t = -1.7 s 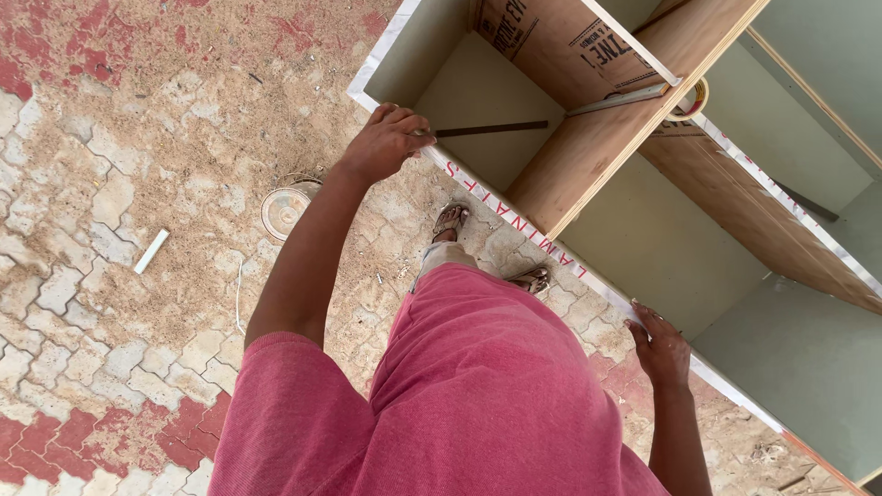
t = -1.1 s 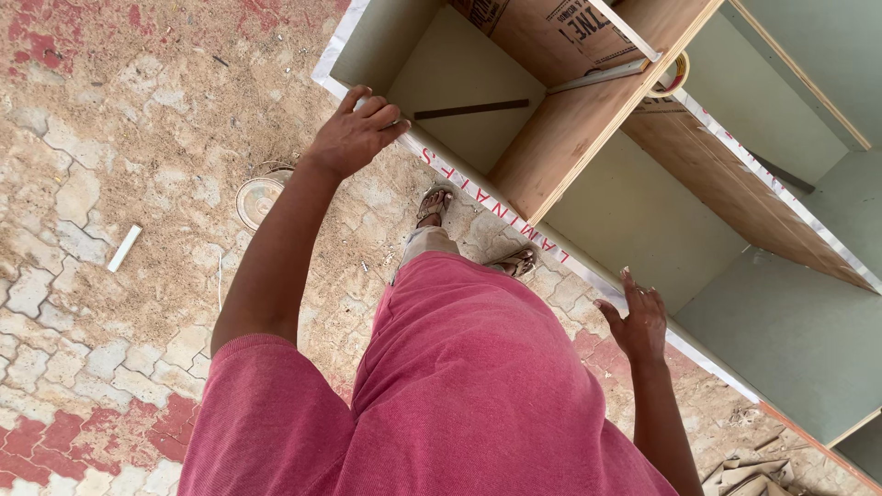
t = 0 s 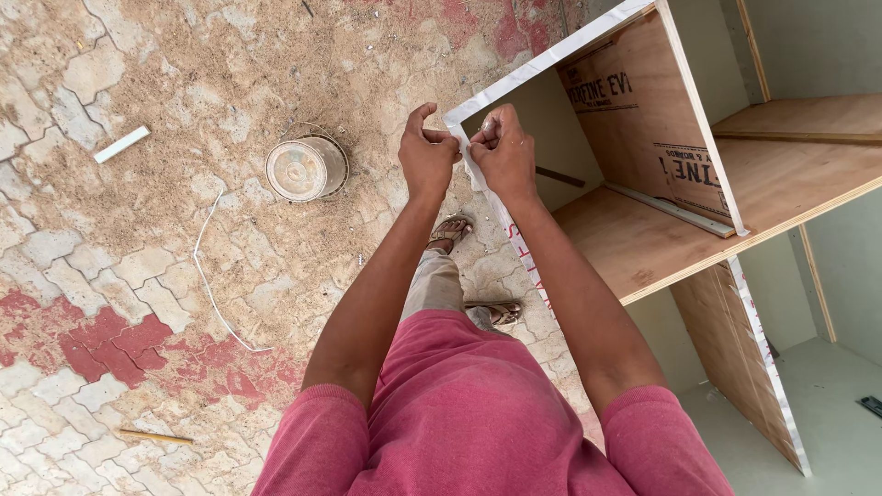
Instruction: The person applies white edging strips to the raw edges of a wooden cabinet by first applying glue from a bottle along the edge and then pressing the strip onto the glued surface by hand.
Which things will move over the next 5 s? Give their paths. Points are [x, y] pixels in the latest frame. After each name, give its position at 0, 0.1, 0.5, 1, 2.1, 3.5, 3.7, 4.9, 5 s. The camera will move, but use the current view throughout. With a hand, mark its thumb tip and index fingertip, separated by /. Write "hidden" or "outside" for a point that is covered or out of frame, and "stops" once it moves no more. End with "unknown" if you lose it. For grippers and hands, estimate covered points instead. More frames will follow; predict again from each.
white edging strip with red lettering: [549, 306] [565, 337] [560, 327] [550, 311] [580, 362] [584, 354] [583, 361] [591, 366] [558, 341]
left hand: [452, 141]/[432, 106] [450, 141]/[428, 104] [452, 141]/[422, 106] [452, 131]/[447, 112] [450, 131]/[444, 110] [428, 122]/[423, 137] unknown
right hand: [474, 142]/[489, 127] [473, 142]/[489, 125] [473, 143]/[487, 124] [471, 144]/[487, 127] [495, 189]/[512, 175] [575, 359]/[601, 309] [590, 387]/[622, 339] outside outside

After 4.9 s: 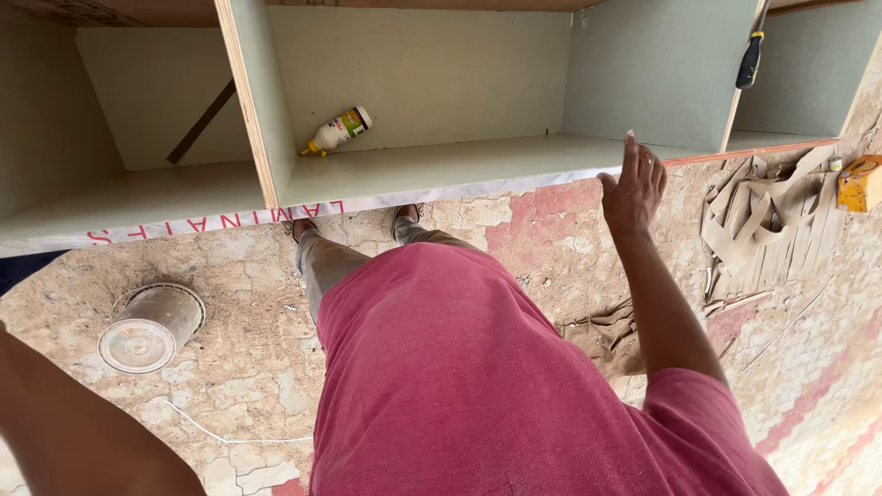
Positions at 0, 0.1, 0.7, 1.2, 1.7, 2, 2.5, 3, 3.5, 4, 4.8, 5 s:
white edging strip with red lettering: [335, 207] [337, 210] [328, 213] [324, 213] [325, 211] [323, 212] [322, 212] [324, 210] [349, 207] [353, 204] [325, 210] [355, 205]
left hand: outside/[1, 248] outside [388, 210]/[403, 187] [390, 207]/[407, 188] [393, 207]/[407, 187] [390, 212]/[405, 182] [388, 214]/[399, 174] [391, 213]/[404, 173] [431, 213]/[453, 165] [554, 179]/[586, 153] [401, 207]/[421, 181] [336, 216]/[348, 192]
right hand: [597, 180]/[621, 138] [607, 196]/[631, 183] [559, 185]/[579, 190] [536, 185]/[560, 193] [538, 184]/[559, 197] [521, 183]/[545, 191] [519, 183]/[546, 185] [563, 178]/[584, 185] [552, 195]/[567, 204] [566, 179]/[583, 186] [570, 177]/[591, 184] [572, 179]/[593, 183]

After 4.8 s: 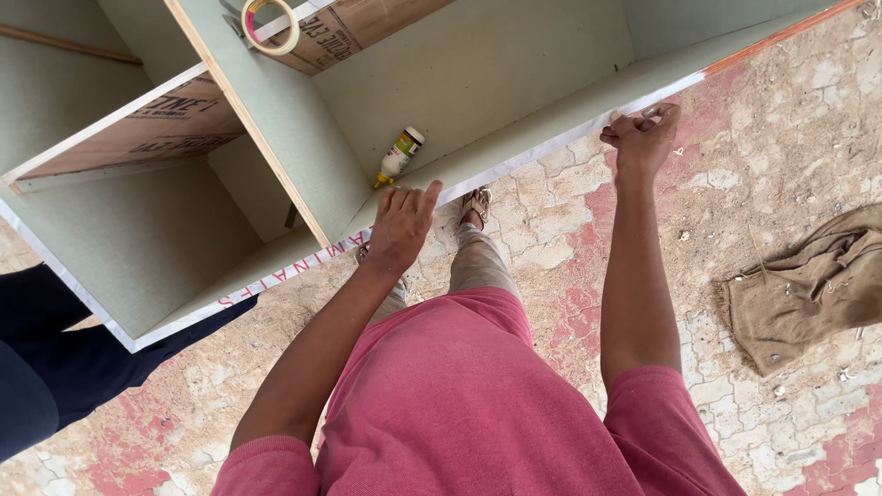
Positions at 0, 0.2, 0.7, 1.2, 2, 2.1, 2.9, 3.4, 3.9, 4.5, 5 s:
white edging strip with red lettering: [364, 236] [396, 220] [359, 240] [323, 265] [320, 272] [319, 273] [314, 280] [308, 280] [311, 276] [319, 274] [323, 266]
left hand: [429, 212]/[437, 182] [371, 239]/[372, 215] [247, 304]/[243, 295] [159, 349]/[150, 347] [146, 349]/[109, 357] [145, 348]/[111, 356] [151, 365]/[103, 364] [162, 361]/[112, 361] [165, 363]/[108, 362] [153, 344]/[114, 354] [169, 330]/[123, 349]
right hand: [619, 115]/[647, 113] [620, 117]/[650, 111] [407, 183]/[418, 169] [211, 303]/[200, 288] [155, 335]/[144, 324] [153, 337]/[141, 324] [139, 338]/[127, 321] [128, 348]/[106, 327] [140, 337]/[115, 328] [143, 335]/[120, 326] [126, 324]/[107, 312]

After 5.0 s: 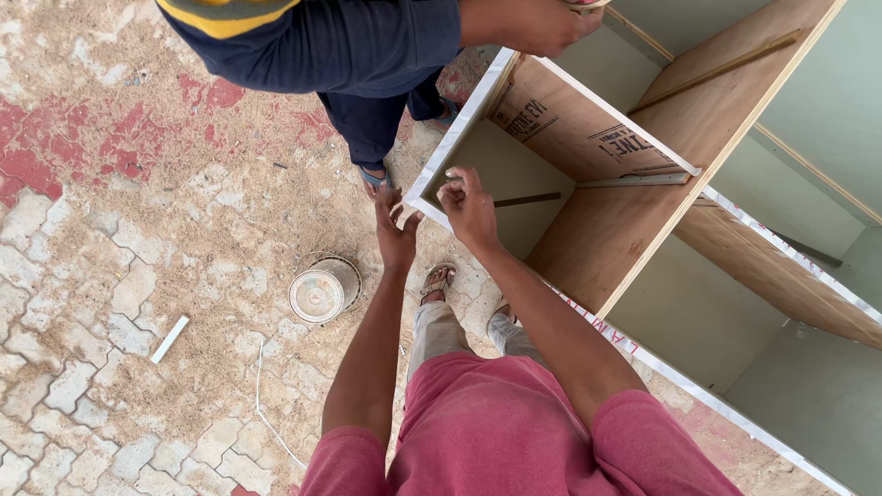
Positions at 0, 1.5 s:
left hand: [420, 212]/[388, 186] [488, 267]/[467, 241]
right hand: [443, 192]/[452, 174] [481, 89]/[502, 38]

